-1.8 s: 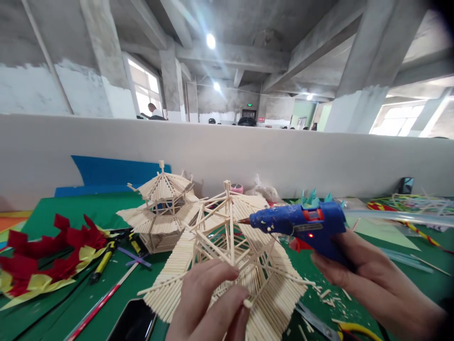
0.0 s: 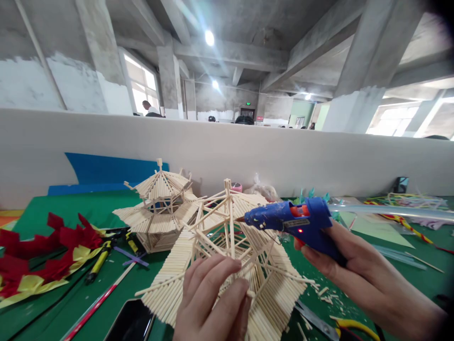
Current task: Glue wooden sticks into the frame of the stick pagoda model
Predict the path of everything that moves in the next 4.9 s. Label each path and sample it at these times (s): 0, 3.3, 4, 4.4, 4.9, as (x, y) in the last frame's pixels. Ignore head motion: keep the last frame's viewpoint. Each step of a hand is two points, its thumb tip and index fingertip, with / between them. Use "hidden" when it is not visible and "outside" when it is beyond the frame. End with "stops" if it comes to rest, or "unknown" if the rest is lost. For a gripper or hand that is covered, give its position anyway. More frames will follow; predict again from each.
blue hot glue gun: (298, 223) (310, 232) (365, 238) (339, 268) (342, 275)
short wooden stick: (248, 291) (247, 293) (245, 293) (242, 262) (238, 226)
left hand: (231, 293)/(242, 287) (229, 295)/(242, 291) (232, 306)/(248, 295) unknown
right hand: (304, 251)/(297, 236) (320, 272)/(305, 237) (375, 260)/(368, 263) (347, 277)/(349, 282) (303, 260)/(298, 261)

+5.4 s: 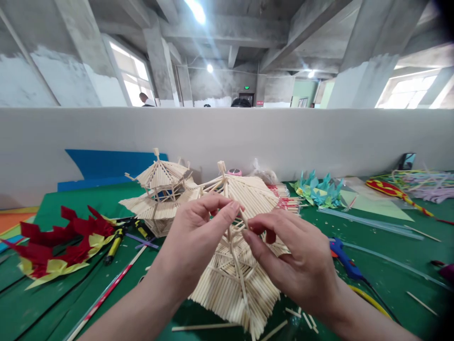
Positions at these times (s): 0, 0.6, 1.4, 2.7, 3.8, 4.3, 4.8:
short wooden stick: (243, 216) (240, 223) (239, 214) (233, 206) (240, 212) stops
left hand: (240, 205)/(245, 217) (235, 206)/(235, 216) (235, 203)/(235, 213) (220, 207)/(225, 210) (225, 224)/(235, 200) (226, 222)/(232, 194) (225, 221)/(235, 198)
right hand: (249, 237)/(249, 232) (251, 239)/(255, 232) (252, 230)/(257, 223) (241, 211)/(245, 219) (257, 235)/(262, 214) (250, 233)/(259, 216) (251, 232)/(259, 215)

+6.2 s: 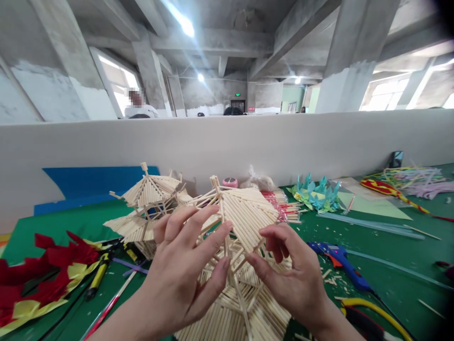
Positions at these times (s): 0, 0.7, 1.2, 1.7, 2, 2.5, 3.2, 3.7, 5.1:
left hand: (218, 254)/(233, 231) (218, 254)/(234, 231) (217, 255)/(232, 231) (218, 257)/(233, 230) (219, 256)/(234, 230) (219, 326)/(241, 297) outside outside outside
right hand: (253, 257)/(260, 238) (253, 256)/(263, 238) (251, 255)/(263, 235) (251, 256)/(261, 238) (251, 256)/(260, 239) (322, 269)/(324, 262) outside/(336, 332) outside/(310, 326) outside

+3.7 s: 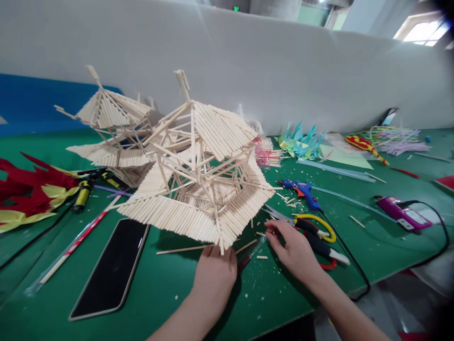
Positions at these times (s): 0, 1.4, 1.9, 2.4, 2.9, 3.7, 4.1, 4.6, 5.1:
long wooden stick: (238, 251) (224, 233) (225, 218) (224, 214) (215, 184) (211, 175) (212, 176) (218, 171) (217, 174)
left hand: (226, 257)/(233, 260) (232, 228)/(244, 230) (229, 205)/(231, 203) (225, 196)/(222, 197) (161, 187)/(169, 167) (169, 160)/(196, 142) (171, 161)/(196, 145) (176, 159)/(199, 144) (173, 162)/(198, 146)
right hand: (271, 236)/(265, 228) (261, 223)/(257, 242) (234, 234)/(234, 249) (232, 237)/(233, 250) (222, 206)/(229, 221) (218, 201)/(227, 213) (219, 200)/(228, 213) (227, 194)/(234, 207) (223, 196)/(235, 210)

